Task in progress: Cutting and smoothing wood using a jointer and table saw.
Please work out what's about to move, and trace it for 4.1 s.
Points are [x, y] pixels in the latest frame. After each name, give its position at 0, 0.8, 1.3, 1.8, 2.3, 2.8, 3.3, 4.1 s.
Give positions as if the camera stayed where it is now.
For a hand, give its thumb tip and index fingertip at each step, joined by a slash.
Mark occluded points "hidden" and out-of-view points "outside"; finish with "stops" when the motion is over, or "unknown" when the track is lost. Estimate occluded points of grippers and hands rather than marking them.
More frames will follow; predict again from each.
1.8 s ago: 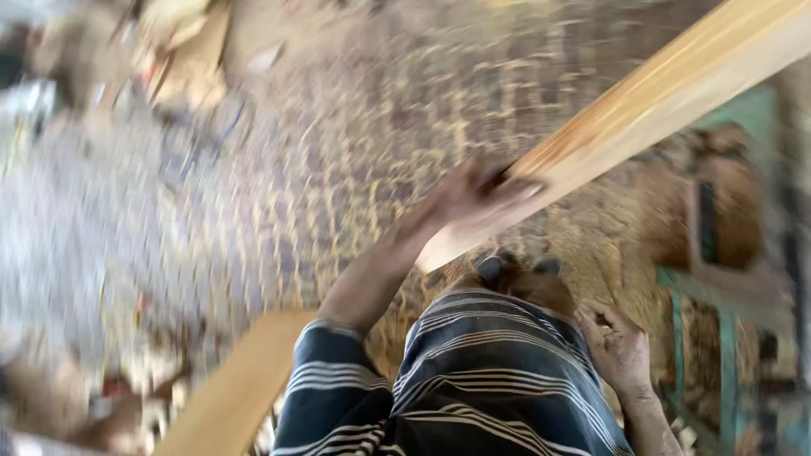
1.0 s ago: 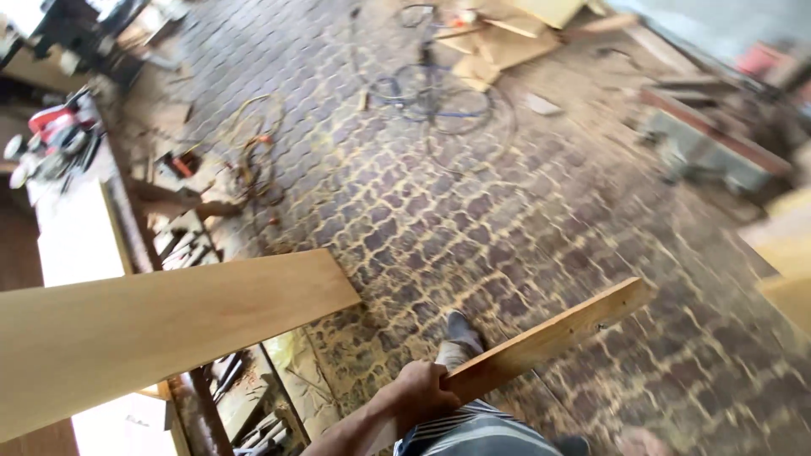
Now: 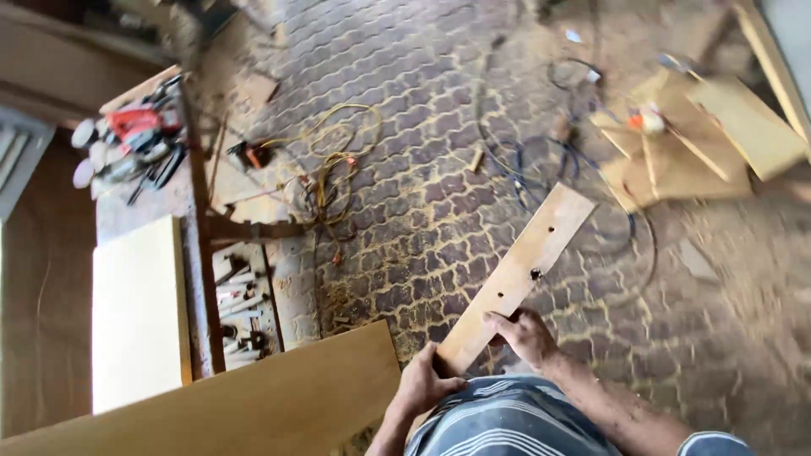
long wooden plank with holes: [509, 286] outside outside outside outside outside outside outside
left hand: [466, 387]/[440, 356] [315, 26]/[333, 15] outside outside outside outside outside outside
right hand: [489, 323]/[487, 328] [372, 97]/[378, 93] outside outside outside outside outside outside

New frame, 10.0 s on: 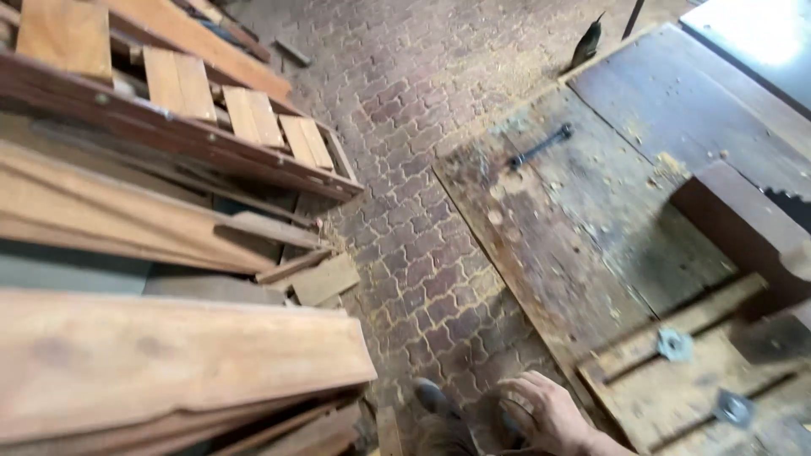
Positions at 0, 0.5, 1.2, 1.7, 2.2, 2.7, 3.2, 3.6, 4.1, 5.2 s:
long wooden plank with holes: hidden hidden [366, 77] outside [570, 82] [608, 74] [617, 89] [621, 86] [637, 69] [641, 69]
right hand: [508, 405]/[502, 387] [397, 232]/[400, 221] [449, 97]/[456, 96] [459, 73]/[465, 79] [504, 138]/[499, 137] [522, 127]/[531, 131] [547, 109]/[551, 123] [563, 103]/[559, 124] [588, 86]/[585, 105] [586, 80]/[587, 101]

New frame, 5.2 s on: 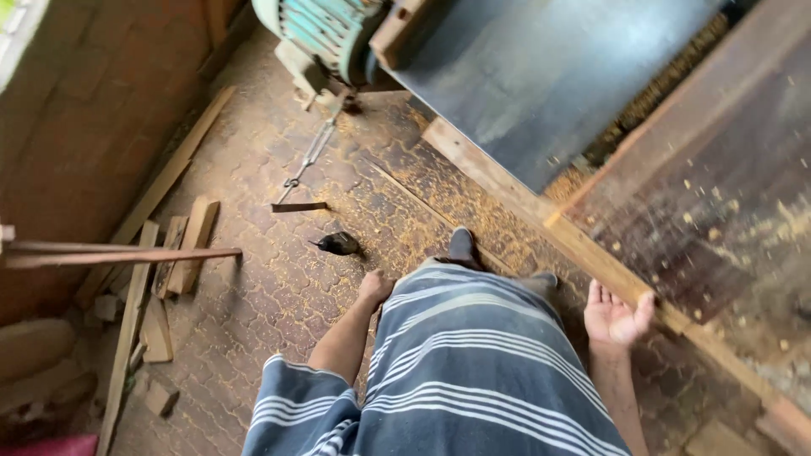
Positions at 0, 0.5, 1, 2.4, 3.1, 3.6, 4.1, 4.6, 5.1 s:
long wooden plank with holes: [539, 217] [540, 222] [538, 216] [540, 219] [538, 224] [546, 230] [539, 223] [521, 206] [520, 206]
left hand: [396, 279]/[387, 277] [412, 257]/[400, 246] [425, 261]/[410, 261] [414, 256]/[401, 240] [536, 255]/[531, 253] [547, 225]/[559, 230] [535, 213]/[541, 216] [485, 181]/[495, 184] [477, 175]/[483, 184]
right hand: [653, 295]/[631, 275] [648, 298]/[631, 282] [646, 294]/[628, 276] [649, 296]/[630, 279] [642, 297]/[622, 282] [635, 299]/[618, 284] [647, 297]/[625, 279] stops

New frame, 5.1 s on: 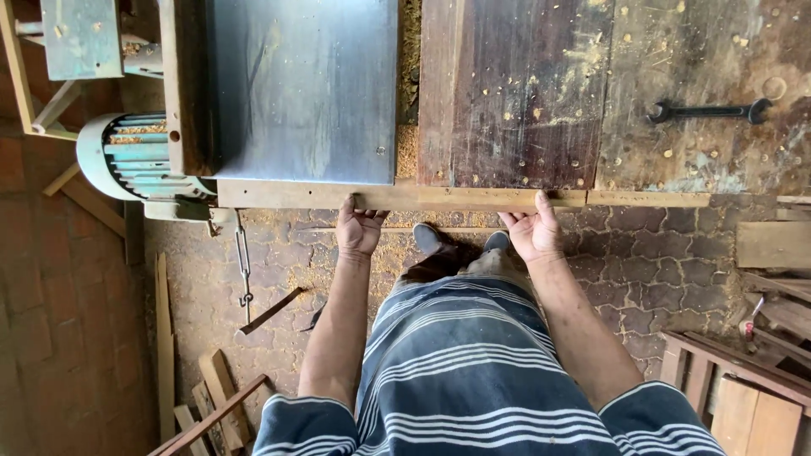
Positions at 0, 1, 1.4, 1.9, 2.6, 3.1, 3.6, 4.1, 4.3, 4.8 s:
left hand: [348, 197]/[357, 200] [349, 195]/[360, 198] [454, 196]/[457, 193] [454, 194]/[455, 191] [455, 188]/[445, 185] [453, 188]/[441, 187] [453, 187]/[440, 185] [452, 188]/[442, 185] [452, 189]/[439, 187] [455, 193]/[443, 192]
right hand: [541, 194]/[527, 187] [530, 197]/[516, 187] [532, 198]/[517, 188] [529, 196]/[512, 193] [525, 232]/[522, 247] [602, 288]/[604, 289] [592, 272]/[593, 269] unknown

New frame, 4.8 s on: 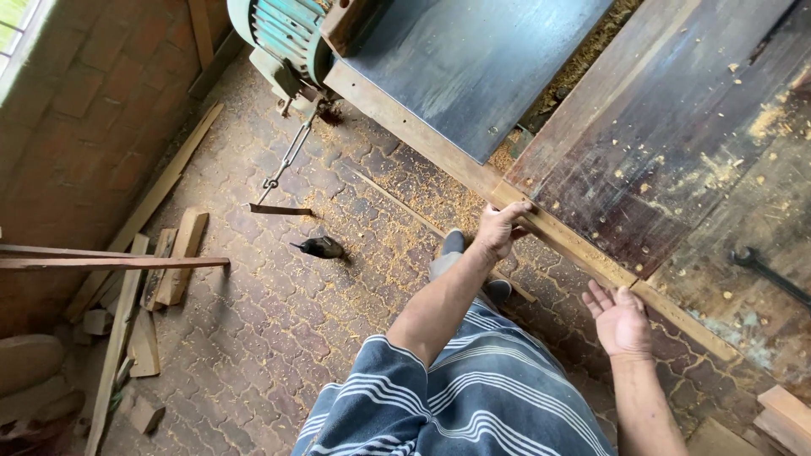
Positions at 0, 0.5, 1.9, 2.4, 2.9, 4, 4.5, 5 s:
long wooden plank with holes: [475, 177] [472, 175] [458, 197] [456, 204] [477, 201] [473, 190] [476, 191] [479, 192]
left hand: [528, 205]/[513, 200] [527, 205]/[520, 200] [477, 199]/[475, 198] [470, 206]/[479, 204] [491, 193]/[485, 195] [498, 192]/[491, 192] [501, 190]/[498, 192] [501, 187]/[500, 192]
right hand: [622, 290]/[618, 285] [620, 271]/[607, 256] [616, 281]/[609, 279] [595, 308]/[609, 296] [596, 312]/[626, 302] [569, 277]/[573, 235] [568, 273]/[566, 243] [570, 275]/[567, 243]

